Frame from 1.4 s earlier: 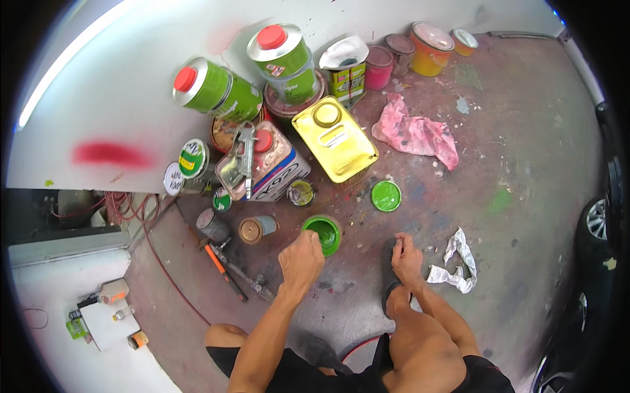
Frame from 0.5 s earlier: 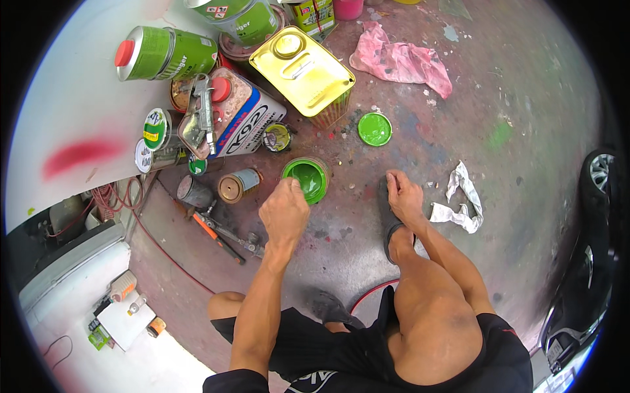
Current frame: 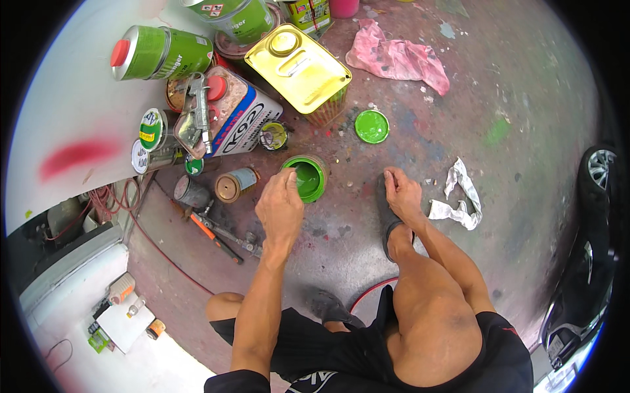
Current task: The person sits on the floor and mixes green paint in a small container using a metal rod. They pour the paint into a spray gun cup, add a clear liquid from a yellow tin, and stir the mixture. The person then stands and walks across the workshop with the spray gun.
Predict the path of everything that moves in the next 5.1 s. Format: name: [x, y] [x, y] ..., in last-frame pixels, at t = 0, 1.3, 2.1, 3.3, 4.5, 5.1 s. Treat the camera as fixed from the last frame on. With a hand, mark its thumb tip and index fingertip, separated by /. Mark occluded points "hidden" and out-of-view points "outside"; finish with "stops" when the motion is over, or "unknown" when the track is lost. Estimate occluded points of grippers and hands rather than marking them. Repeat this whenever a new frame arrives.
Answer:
right hand: [387, 174]/[387, 171] [386, 177]/[386, 174] [386, 174]/[386, 171] [386, 174]/[386, 172] [385, 174]/[384, 170] [357, 184]/[362, 174]

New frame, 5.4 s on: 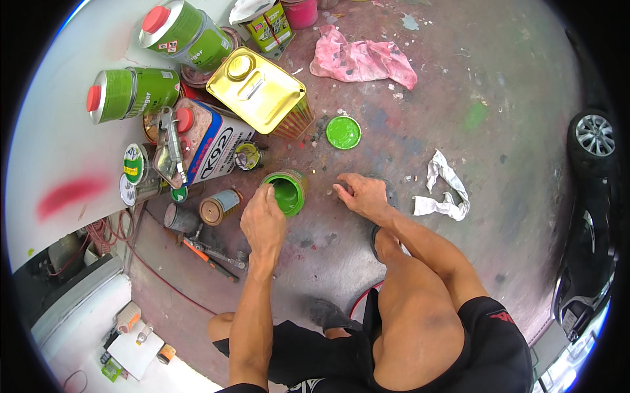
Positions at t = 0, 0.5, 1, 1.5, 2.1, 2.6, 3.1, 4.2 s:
flat metal stirring rod: [274, 185] [287, 191] [280, 196] [266, 192] [263, 185] [269, 199] [263, 191] [277, 200]
white rag: [446, 189] [446, 189] [446, 189] [425, 166] [431, 151] stops
left hand: [275, 189]/[274, 188] [277, 194]/[276, 191] [273, 198]/[271, 195] [262, 192]/[259, 188] [255, 186]/[255, 183] [260, 192]/[258, 190] [255, 193]/[253, 188] [266, 197]/[264, 192]
right hand: [337, 187]/[341, 179] [338, 187]/[340, 181] [366, 178]/[370, 171] [445, 172]/[449, 167] [354, 197]/[354, 197] stops

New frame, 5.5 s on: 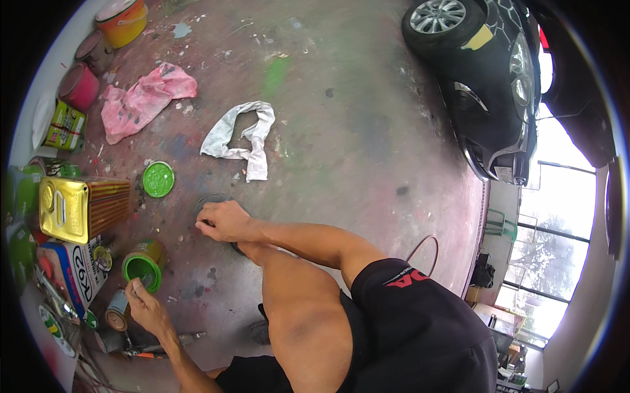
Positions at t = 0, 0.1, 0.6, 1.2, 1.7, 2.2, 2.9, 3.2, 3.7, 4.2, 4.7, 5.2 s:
flat metal stirring rod: [145, 281] [137, 273] [142, 281] [146, 281] [126, 284] [133, 275] [138, 282] [146, 272] [151, 278] stops
spray gun with metal cup: [126, 343] [126, 343] [126, 343] [126, 343] [126, 343] [126, 343] [126, 343] [126, 343] [131, 339] [168, 337] [191, 334] [170, 335]
round paint-stained cup lid: [101, 340] [101, 340] [101, 340] [101, 340] [101, 340] [101, 340] [101, 340] [101, 340] [105, 334] [137, 368] [146, 383] [188, 105]
left hand: [132, 282]/[132, 280] [129, 280]/[132, 277] [136, 281]/[138, 279] [138, 280]/[139, 277] [136, 281]/[136, 279] [140, 280]/[140, 277] [141, 280]/[141, 277] [172, 281]/[150, 276] [149, 332]/[145, 334] [194, 337]/[175, 341] [200, 338]/[179, 332] [190, 339]/[176, 338]
right hand: [200, 226]/[201, 223] [201, 226]/[203, 223] [202, 223]/[204, 221] [207, 221]/[208, 219] [206, 219]/[209, 217] [206, 220]/[209, 217] [206, 219]/[209, 216] [207, 216]/[210, 214] [175, 202]/[165, 196] [168, 371]/[118, 349] [185, 368]/[136, 356] [173, 117]/[189, 100]

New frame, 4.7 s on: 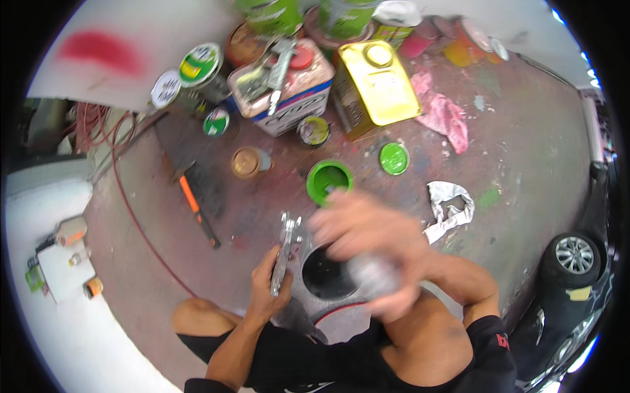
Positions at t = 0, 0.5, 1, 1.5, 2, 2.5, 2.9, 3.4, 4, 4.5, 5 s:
spray gun with metal cup: [307, 263] [276, 237] [260, 216] [266, 220] [282, 226] [278, 224] [265, 217] [266, 214] [272, 212] [282, 205] [272, 260]
round paint-stained cup lid: [374, 275] [443, 150] [431, 166] stops
white paper cone strainer: [398, 14] [398, 14] [398, 14] [398, 14] [398, 14] [398, 14] [398, 14] [398, 14] [398, 14] [426, 68] [292, 201]
left hand: [285, 267]/[283, 244] [272, 255]/[263, 240] [260, 248]/[252, 236] [264, 248]/[256, 235] [278, 243]/[268, 232] [277, 244]/[270, 234] [270, 240]/[265, 234] [269, 240]/[265, 234] [274, 237]/[267, 231] [282, 233]/[267, 225] [281, 247]/[275, 241]
right hand: [372, 297]/[343, 236] [432, 143]/[442, 146] [396, 184]/[410, 168] [362, 212]/[361, 205] [429, 142]/[430, 130] [414, 124]/[420, 112] [389, 178]/[390, 168] [388, 168]/[388, 159] [407, 33]/[407, 26] [434, 114]/[429, 93] [360, 253]/[362, 219]

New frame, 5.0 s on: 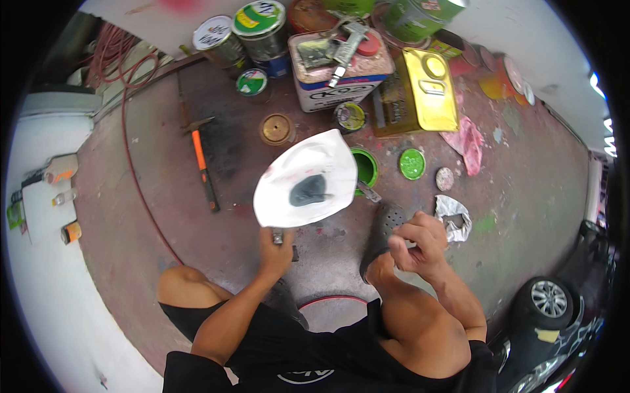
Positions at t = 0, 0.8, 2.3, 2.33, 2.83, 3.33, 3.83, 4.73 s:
open can of green paint: [364, 170] [356, 172] [420, 245] [418, 245] [407, 250] [419, 255] [415, 248] [424, 252]
flat metal stirring rod: [368, 192] [364, 173] [486, 233] [484, 233] [480, 235] [486, 241] [484, 237] [504, 244]
spray gun with metal cup: [279, 236] hidden [322, 193] [321, 193] [325, 196] stops
white paper cone strainer: [306, 181] [284, 196] [368, 197] [368, 197] [379, 205] [379, 205] [383, 210] [386, 202]
left hand: [287, 224]/[281, 217] [270, 230]/[274, 229] [314, 221]/[300, 200] [315, 220]/[300, 200] [318, 218]/[303, 197] [317, 219]/[304, 197] [319, 219]/[307, 197] [322, 221]/[311, 199]
right hand: [375, 244]/[390, 210] [336, 189]/[375, 155] [428, 252]/[473, 152] [429, 253]/[471, 153] [437, 256]/[441, 160] [442, 264]/[444, 169] [442, 271]/[430, 179] [463, 263]/[443, 176]

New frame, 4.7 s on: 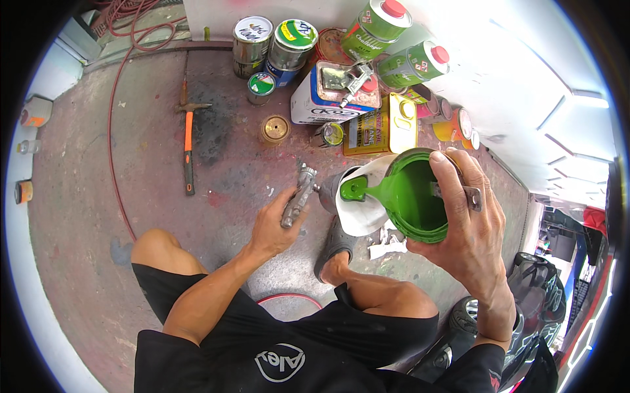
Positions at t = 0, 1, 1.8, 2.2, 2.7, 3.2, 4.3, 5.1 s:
open can of green paint: [420, 196] [428, 198] [433, 204] [437, 208] [437, 206] [435, 201] stops
flat metal stirring rod: [458, 195] [467, 199] [473, 206] [478, 211] [479, 208] [475, 202] stops
spray gun with metal cup: [311, 191] [307, 191] [307, 192] [308, 194] [308, 194] [308, 193] [307, 193] [285, 201]
white paper cone strainer: [361, 198] [362, 193] [363, 194] [365, 196] [365, 195] [365, 193] [365, 192] [337, 181]
right hand: [428, 228]/[433, 157] [435, 236]/[443, 158] [437, 244]/[449, 165] [437, 246]/[453, 172] [441, 244]/[456, 165] [443, 243]/[451, 157] [440, 246]/[451, 156] [422, 234]/[492, 170]

